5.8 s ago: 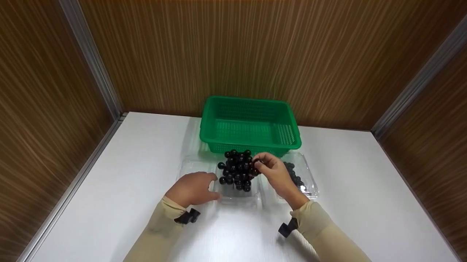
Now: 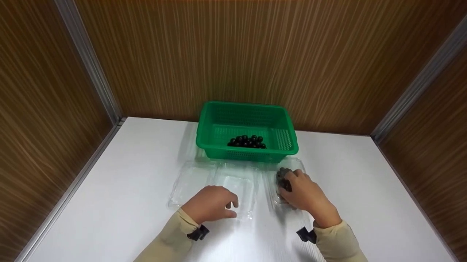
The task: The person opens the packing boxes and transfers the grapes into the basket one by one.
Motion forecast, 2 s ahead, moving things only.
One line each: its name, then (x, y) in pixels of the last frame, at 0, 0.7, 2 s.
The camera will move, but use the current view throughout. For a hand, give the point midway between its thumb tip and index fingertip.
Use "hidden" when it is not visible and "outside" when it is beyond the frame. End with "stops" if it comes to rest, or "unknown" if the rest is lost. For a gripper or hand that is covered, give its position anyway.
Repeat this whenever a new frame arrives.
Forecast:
narrow bunch of black grapes: (285, 183) (277, 184) (259, 188)
clear plastic clamshell box: (213, 188) (206, 188) (182, 180)
clear plastic clamshell box: (289, 184) (280, 185) (258, 185)
left hand: (239, 210) (229, 213) (229, 186)
right hand: (287, 183) (279, 185) (279, 190)

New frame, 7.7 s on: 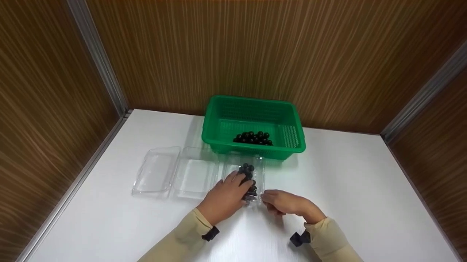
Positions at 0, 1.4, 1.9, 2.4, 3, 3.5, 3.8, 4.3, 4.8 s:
left hand: (253, 189) (254, 193) (257, 191) (261, 193) (262, 191) (262, 189) (261, 188) (262, 186) (258, 179)

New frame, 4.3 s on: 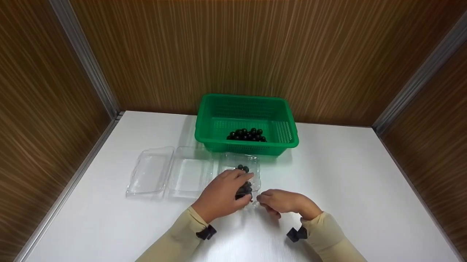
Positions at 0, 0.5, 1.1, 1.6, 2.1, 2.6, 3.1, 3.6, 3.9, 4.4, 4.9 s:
left hand: (256, 182) (252, 175) (252, 177) (252, 174) (249, 170) (247, 170) (240, 166) (235, 163) (233, 163) (228, 161) (219, 153)

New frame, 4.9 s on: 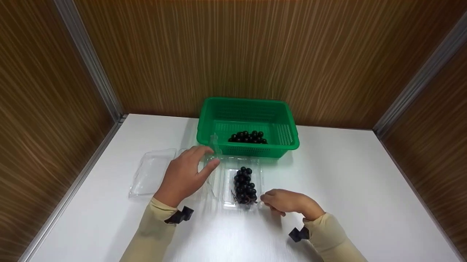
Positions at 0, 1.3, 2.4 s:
left hand: (220, 155) (206, 158) (198, 167)

